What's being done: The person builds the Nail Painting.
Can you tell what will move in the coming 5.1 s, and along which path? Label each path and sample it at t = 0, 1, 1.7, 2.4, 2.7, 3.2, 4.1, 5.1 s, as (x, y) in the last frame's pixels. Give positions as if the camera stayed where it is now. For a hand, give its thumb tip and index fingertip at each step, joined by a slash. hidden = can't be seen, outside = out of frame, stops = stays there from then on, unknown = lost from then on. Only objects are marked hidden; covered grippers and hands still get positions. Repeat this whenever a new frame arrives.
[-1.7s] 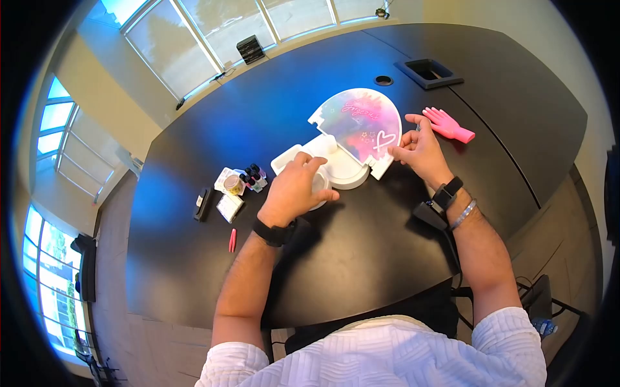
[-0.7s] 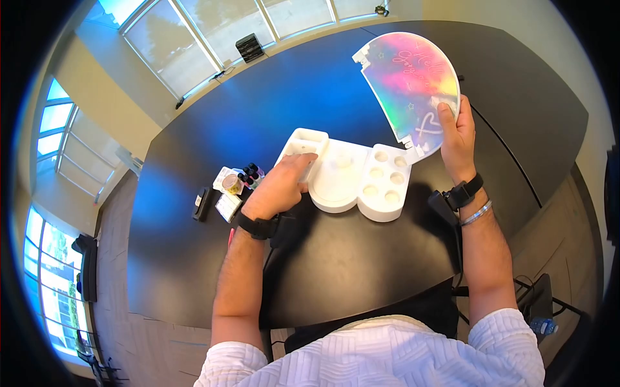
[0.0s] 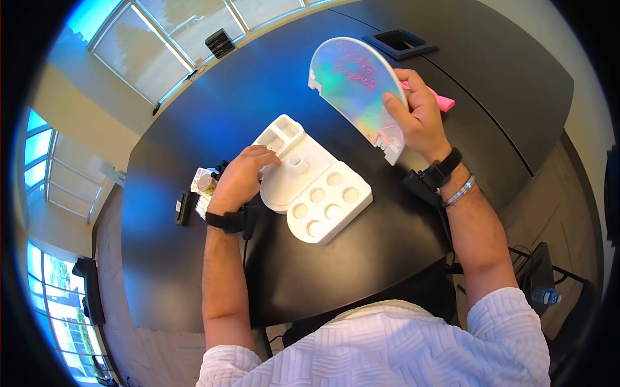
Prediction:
iridescent semicircular backboard: (356, 92) (330, 122) (322, 125) (320, 127) (318, 125) (316, 129) (319, 138) (320, 144)
white nail station base: (303, 180) (315, 182) (314, 182) (313, 182) (314, 183) (312, 182) (318, 182) (318, 182)
left hand: (258, 175)/(277, 160) (292, 166)/(293, 157) (294, 167)/(294, 159) (292, 167)/(292, 159) (293, 167)/(293, 159) (293, 167)/(291, 159) (336, 48)/(335, 56) (359, 89)/(341, 97)
right hand: (383, 94)/(382, 77) (353, 126)/(358, 105) (342, 137)/(342, 113) (341, 143)/(336, 123) (338, 143)/(332, 118) (338, 154)/(326, 112) (345, 158)/(322, 114) (343, 162)/(329, 119)

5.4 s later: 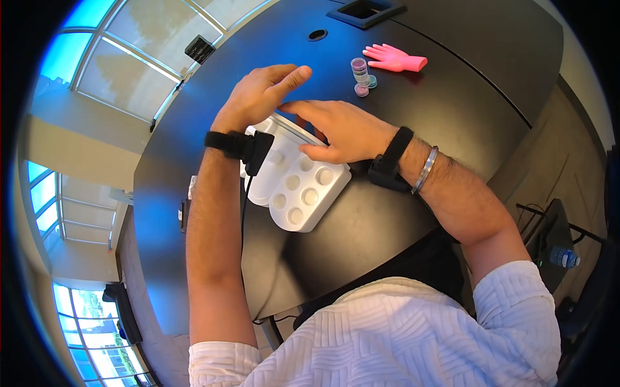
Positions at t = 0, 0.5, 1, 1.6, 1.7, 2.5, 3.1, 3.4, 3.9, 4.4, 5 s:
iridescent semicircular backboard: (294, 128) (283, 123) (270, 94) (263, 110) stops
white nail station base: (283, 173) (284, 171) (280, 149) (284, 159) stops
purple glitter pot: (358, 64) (358, 64) (358, 64) (358, 64) (358, 64) (351, 73) (351, 95) (354, 98) (350, 93) (375, 100) (302, 123)
green glitter pot: (360, 72) (360, 72) (360, 72) (360, 72) (360, 72) (355, 79) (354, 101) (354, 103) (351, 95) (376, 106) hidden
left hand: (306, 68)/(298, 80) (284, 108)/(279, 88) (238, 84)/(238, 79) (240, 99)/(239, 91) (235, 97)/(231, 86) (233, 174)/(229, 169) (234, 178)/(232, 176) stops
right hand: (307, 146)/(284, 108) (309, 143)/(290, 110) (322, 70)/(327, 56) (360, 65)/(356, 44) (361, 71)/(356, 47) (354, 87)/(341, 65) (357, 115)/(347, 96) (359, 113)/(351, 98) (355, 102)/(347, 88) (382, 111)/(374, 93) (315, 118)/(314, 109)

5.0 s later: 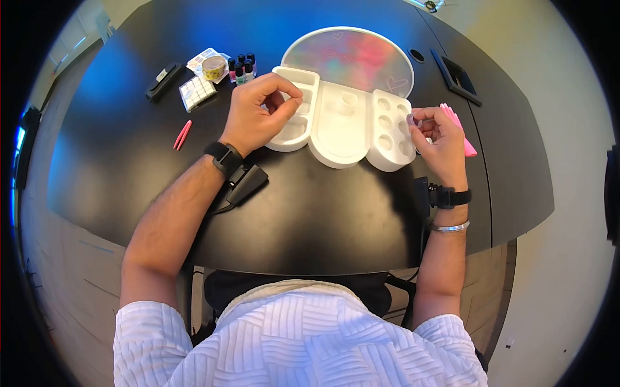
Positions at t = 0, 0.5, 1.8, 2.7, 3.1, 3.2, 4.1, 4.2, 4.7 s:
purple glitter pot: (412, 120) (390, 100) (386, 103) stops
white glitter pot: (426, 143) (426, 143) (426, 143) (440, 144) (441, 146) (441, 146) (441, 146) (441, 146) hidden
left hand: (295, 98)/(296, 94) (294, 99)/(296, 96) (299, 111)/(301, 108) (301, 112)/(304, 107) stops
right hand: (409, 122)/(414, 116) (388, 104)/(396, 100) (444, 121)/(445, 116) (439, 146)/(446, 138) (443, 140)/(447, 133) (444, 134)/(445, 128) (445, 136)/(444, 129) (444, 139)/(445, 133) (439, 146)/(445, 141)

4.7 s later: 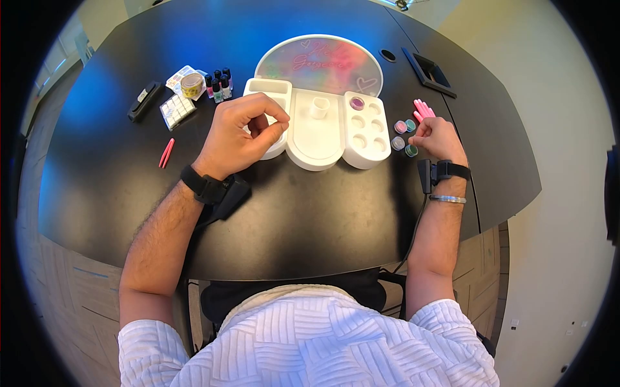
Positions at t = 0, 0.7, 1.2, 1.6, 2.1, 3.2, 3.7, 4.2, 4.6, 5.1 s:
green glitter pot: (411, 150) (411, 137) (374, 114) (358, 118) stops
silver glitter pot: (398, 143) (398, 143) (398, 143) (398, 143) (398, 143) (362, 139) stops
pink glitter pot: (400, 127) (400, 127) (400, 127) (400, 127) (400, 127) (400, 127) (400, 127) (400, 127) (396, 126) (377, 107)
right hand: (415, 139)/(421, 134) (412, 142)/(416, 132) (377, 119)/(382, 112) (362, 124)/(366, 117) (378, 118)/(381, 114) (366, 141)/(372, 130) (366, 140)/(372, 132) (399, 126)/(405, 123) (396, 127)/(399, 124) (382, 109)/(384, 105)

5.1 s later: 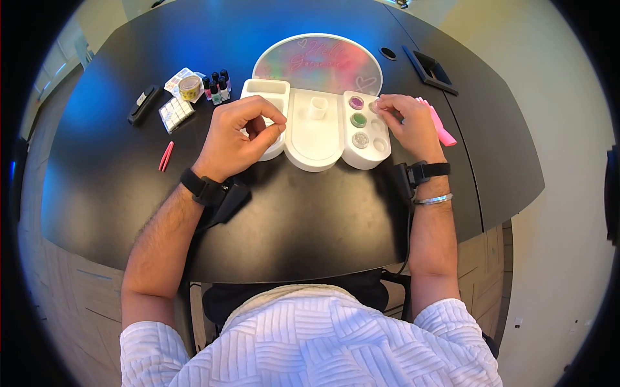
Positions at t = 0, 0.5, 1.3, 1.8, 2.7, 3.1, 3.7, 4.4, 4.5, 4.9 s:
white glitter pot: hidden hidden hidden hidden (419, 139) (412, 128) (379, 142) stops
teal glitter pot: hidden hidden (406, 124) (377, 122) stops
left hand: (275, 125)/(277, 121) (277, 126)/(279, 121) (287, 135)/(285, 132) (287, 135)/(285, 131) (288, 138)/(286, 135) (288, 137)/(287, 134) (288, 137)/(287, 133) (285, 133)/(284, 130) stops
right hand: (381, 108)/(383, 104) (385, 109)/(376, 103) (410, 124)/(411, 116) (383, 123)/(386, 114) (418, 133)/(423, 125) (411, 131)/(414, 122) (381, 145)/(387, 136) (425, 117)/(436, 110) (429, 125)/(443, 116) (434, 122)/(441, 116)

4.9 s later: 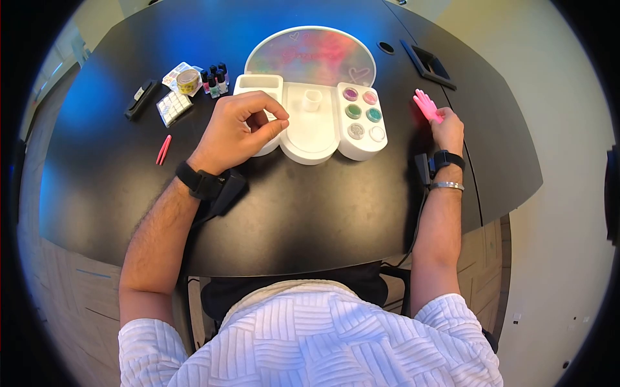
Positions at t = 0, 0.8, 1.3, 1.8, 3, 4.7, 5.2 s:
pink practice hand: (428, 107) (350, 96) (328, 105) (326, 108) (310, 112) stops
left hand: (281, 121)/(280, 117) (285, 107)/(279, 80) (282, 111)/(276, 97) (282, 107)/(279, 103) (269, 96)/(264, 94) stops
right hand: (431, 115)/(438, 109) (407, 99)/(394, 90) (393, 112)/(382, 99) (384, 114)/(378, 101) (360, 122)/(362, 108) stops

